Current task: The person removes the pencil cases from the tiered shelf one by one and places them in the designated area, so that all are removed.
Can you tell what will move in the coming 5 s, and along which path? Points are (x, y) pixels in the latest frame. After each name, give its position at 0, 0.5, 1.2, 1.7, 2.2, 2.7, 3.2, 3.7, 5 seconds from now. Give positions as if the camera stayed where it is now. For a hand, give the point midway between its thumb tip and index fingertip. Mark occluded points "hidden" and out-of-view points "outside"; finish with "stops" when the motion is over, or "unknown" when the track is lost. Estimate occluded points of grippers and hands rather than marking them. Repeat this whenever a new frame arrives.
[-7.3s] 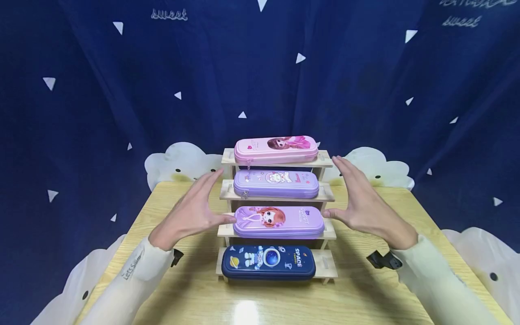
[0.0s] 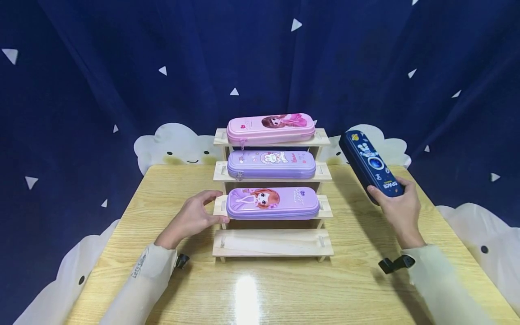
dark blue astronaut pencil case: (373, 165) (360, 192) (351, 201) (350, 204) stops
right hand: (386, 183) (374, 202) (360, 213) (358, 217) (361, 207) (345, 204) (336, 196) (321, 188) (293, 200)

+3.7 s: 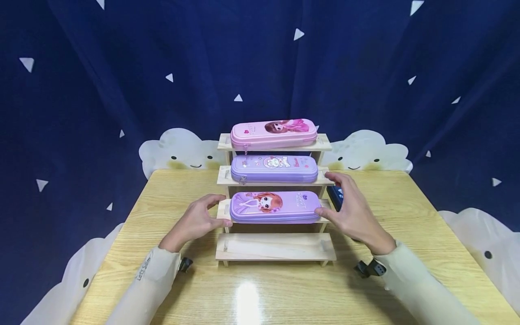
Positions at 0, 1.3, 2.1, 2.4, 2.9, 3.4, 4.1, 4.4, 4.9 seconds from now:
purple pencil case with red-haired girl: (275, 206) (275, 206) (275, 206) (276, 207) (275, 207) (281, 197) (309, 165) (324, 152) (364, 136)
right hand: (323, 192) (295, 204) (301, 205) (301, 205) (302, 205) (311, 198) (342, 173) (357, 163) (391, 153)

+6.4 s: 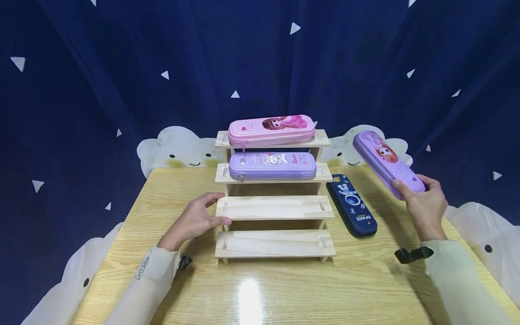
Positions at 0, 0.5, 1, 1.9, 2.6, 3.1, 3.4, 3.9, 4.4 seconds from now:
purple pencil case with red-haired girl: (389, 166) (388, 183) (380, 195) (372, 203) (367, 204) (369, 198) stops
right hand: (408, 178) (407, 192) (401, 202) (389, 214) (384, 214) (371, 204) (362, 194) (341, 174) (320, 162)

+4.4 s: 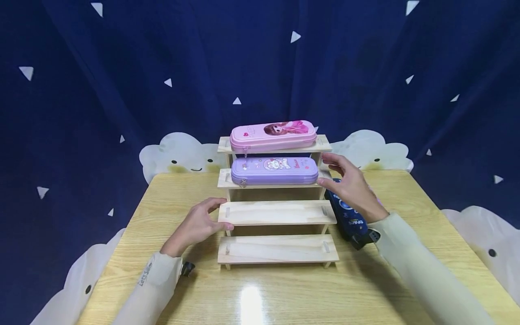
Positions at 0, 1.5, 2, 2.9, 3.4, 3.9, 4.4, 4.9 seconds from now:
lavender bunny pencil case: (275, 170) (274, 171) (275, 172) (274, 174) (276, 174) (279, 175) (298, 146) (345, 116)
right hand: (322, 166) (299, 168) (297, 169) (295, 173) (297, 174) (302, 176) (326, 152) (372, 129)

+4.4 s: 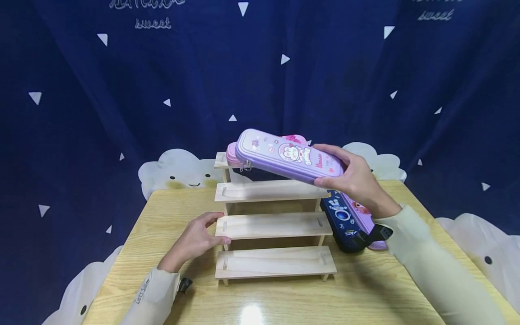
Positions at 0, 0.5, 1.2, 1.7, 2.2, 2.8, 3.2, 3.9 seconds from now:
lavender bunny pencil case: (290, 158) (333, 129) (396, 147) (401, 180) (399, 196) (391, 210) (387, 214) (385, 215)
right hand: (316, 163) (358, 141) (412, 159) (414, 188) (414, 203) (407, 215) (404, 221) (394, 206)

